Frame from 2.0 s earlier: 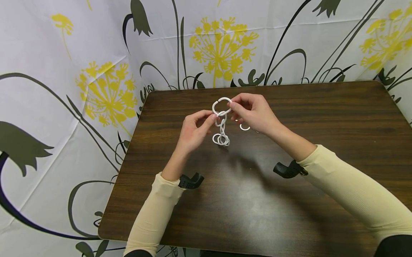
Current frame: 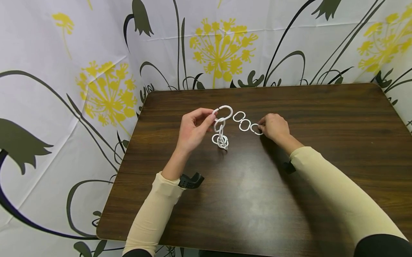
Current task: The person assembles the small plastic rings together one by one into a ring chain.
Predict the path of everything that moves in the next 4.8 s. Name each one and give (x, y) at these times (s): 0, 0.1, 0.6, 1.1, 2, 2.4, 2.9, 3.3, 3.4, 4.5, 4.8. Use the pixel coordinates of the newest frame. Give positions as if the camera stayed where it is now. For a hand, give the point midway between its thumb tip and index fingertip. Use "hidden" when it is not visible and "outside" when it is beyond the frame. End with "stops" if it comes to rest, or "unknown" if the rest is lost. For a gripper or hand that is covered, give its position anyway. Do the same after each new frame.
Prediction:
white plastic ring: (257, 129) (257, 129) (260, 126) (253, 108) (226, 111) (224, 111) (225, 106) (228, 101) (226, 102) (227, 109) (225, 111)
right hand: (250, 125) (251, 126) (256, 122) (246, 107) (221, 112) (218, 114) (221, 110) (224, 106) (222, 108) (237, 129) (239, 131)

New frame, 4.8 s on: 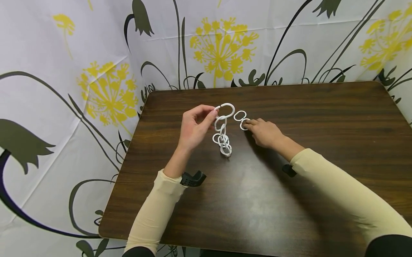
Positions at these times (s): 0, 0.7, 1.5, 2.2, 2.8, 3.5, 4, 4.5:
white plastic ring: (225, 111) (225, 111) (225, 111) (222, 113) (223, 114) (227, 113) (222, 118) (222, 119)
white plastic ring: (245, 125) (251, 128) (242, 93) (225, 110) (225, 108) (229, 99) (225, 106) (225, 106)
right hand: (240, 130) (245, 130) (235, 97) (219, 112) (217, 109) (226, 100) (223, 105) (232, 117)

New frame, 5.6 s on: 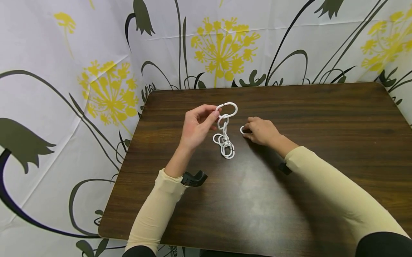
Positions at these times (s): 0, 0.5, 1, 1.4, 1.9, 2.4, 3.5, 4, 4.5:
white plastic ring chain: (225, 135) (225, 135) (224, 135) (224, 135) (224, 135) (225, 135) (237, 138) (245, 141) (248, 141)
white plastic ring: (223, 121) (223, 122) (222, 122) (223, 122) (224, 123) (226, 124) (240, 123) (255, 134) (275, 138)
white plastic ring: (227, 110) (227, 110) (226, 110) (227, 110) (226, 112) (227, 112) (242, 112) (264, 118) (287, 134)
white plastic ring: (245, 129) (245, 125) (245, 97) (241, 98) (233, 108) (232, 108) (245, 97) (271, 105) (299, 124)
left hand: (212, 112) (212, 112) (211, 112) (212, 112) (214, 113) (215, 113) (208, 127) (205, 137) (189, 139)
right hand: (235, 133) (238, 129) (238, 98) (237, 98) (228, 107) (224, 107) (240, 100) (264, 107) (291, 123)

